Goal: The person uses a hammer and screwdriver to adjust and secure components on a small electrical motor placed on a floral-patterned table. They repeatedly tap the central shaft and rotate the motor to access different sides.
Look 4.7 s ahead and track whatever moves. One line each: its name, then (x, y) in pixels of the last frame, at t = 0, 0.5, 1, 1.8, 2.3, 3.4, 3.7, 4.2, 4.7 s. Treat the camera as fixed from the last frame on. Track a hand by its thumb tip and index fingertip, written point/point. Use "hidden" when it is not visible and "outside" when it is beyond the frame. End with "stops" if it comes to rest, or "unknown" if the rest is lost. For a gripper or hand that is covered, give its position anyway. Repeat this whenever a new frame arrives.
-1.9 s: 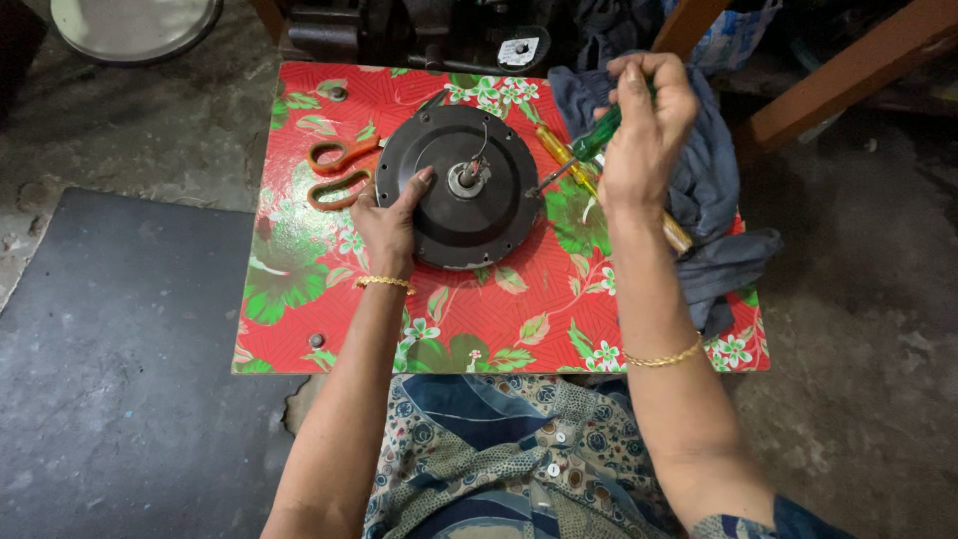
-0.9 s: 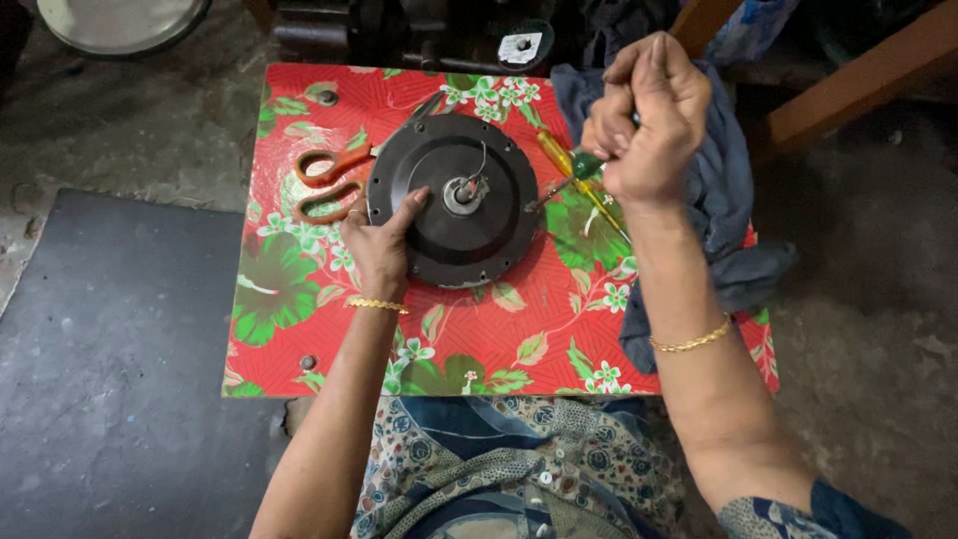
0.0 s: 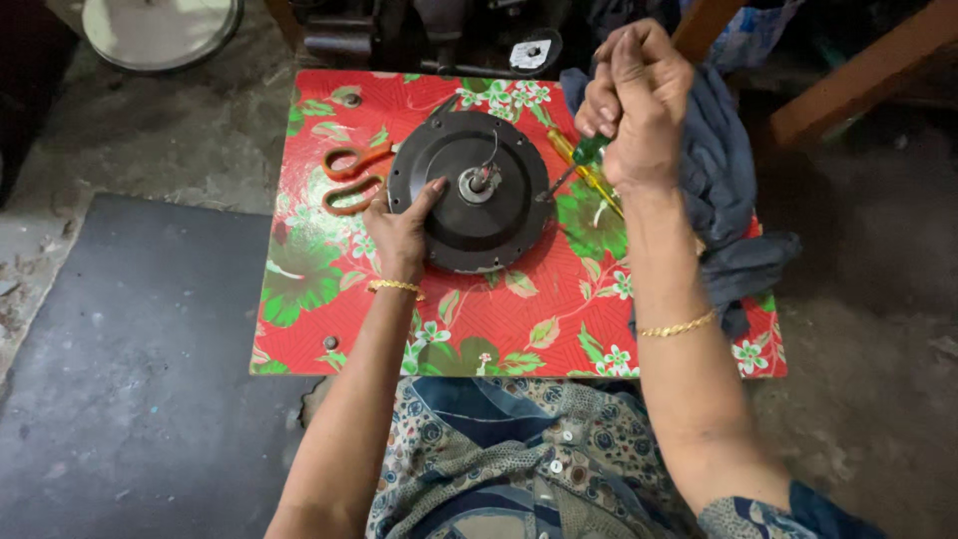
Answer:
round black electric motor: (469, 192) (470, 192) (471, 194) (471, 196) (478, 194) (495, 158) (493, 167) (501, 174) (501, 189)
green-handled screwdriver: (585, 154) (567, 158) (594, 141) (622, 162) (609, 187) (612, 212) stops
left hand: (437, 185)/(420, 176) (440, 185)/(424, 174) (441, 189)/(423, 176) (440, 191)/(390, 175) (535, 158)/(518, 133) (501, 44)/(504, 95) (507, 58)/(508, 102) (525, 90)/(524, 127) (543, 185)/(503, 124)
right hand: (627, 36)/(605, 74) (572, 76)/(558, 113) (636, 54)/(625, 52) (684, 67)/(682, 52) (602, 93)/(599, 100) (659, 153)/(589, 172) (653, 158)/(601, 172) (609, 179)/(589, 191) (585, 198)/(586, 193)

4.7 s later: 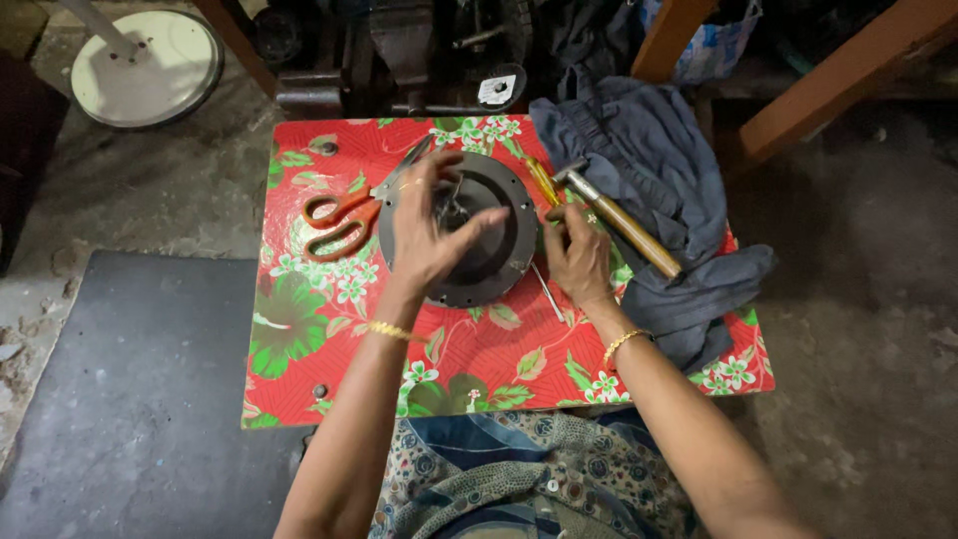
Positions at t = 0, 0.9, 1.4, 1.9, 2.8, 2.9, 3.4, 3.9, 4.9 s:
round black electric motor: (460, 229) (451, 239) (457, 233) (458, 231) (475, 249) (474, 250) (469, 239) stops
left hand: (499, 222)/(455, 167) (378, 228)/(383, 209) (386, 227)/(384, 200) (377, 227)/(380, 193) (422, 283)/(396, 256) (397, 252)/(387, 240) (410, 229)/(413, 217) (403, 229)/(399, 207) (395, 233)/(395, 215)
right hand: (550, 225)/(552, 220) (542, 248)/(552, 224) (523, 243)/(535, 217) (527, 252)/(526, 217) (541, 234)/(544, 233) (539, 241)/(542, 233) (506, 307)/(510, 237) (519, 275)/(506, 220) (513, 273)/(508, 215)

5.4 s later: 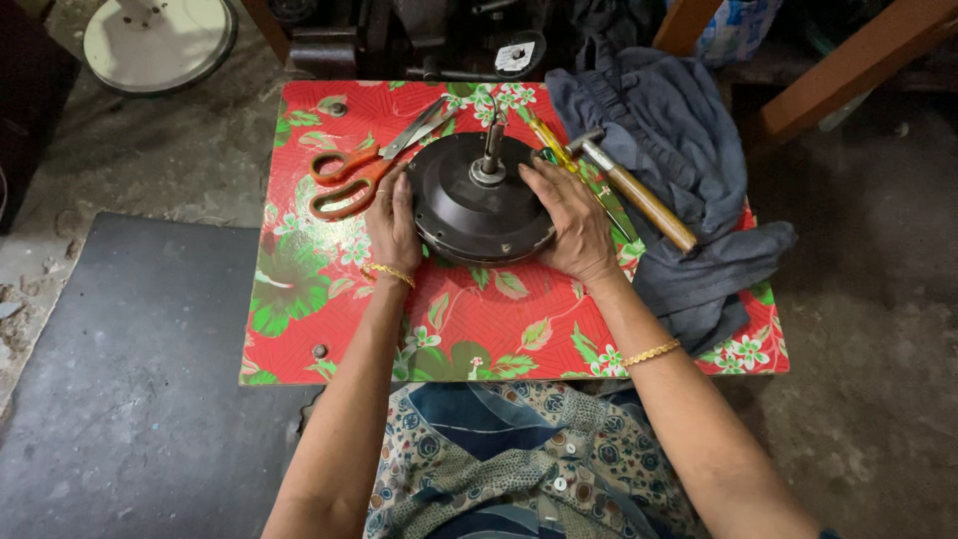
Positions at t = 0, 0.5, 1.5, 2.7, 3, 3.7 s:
round black electric motor: (481, 198) (483, 199) (516, 164) (492, 144) (506, 138) (516, 158)
left hand: (398, 181)/(404, 167) (394, 184)/(407, 167) (498, 209)/(464, 142) (523, 166)/(449, 137) (532, 162)/(471, 120) (544, 187)/(488, 165)
right hand: (526, 231)/(525, 165) (531, 230)/(525, 165) (571, 203)/(534, 132) (502, 60)/(536, 85) (513, 60)/(533, 83) (553, 59)/(553, 113)

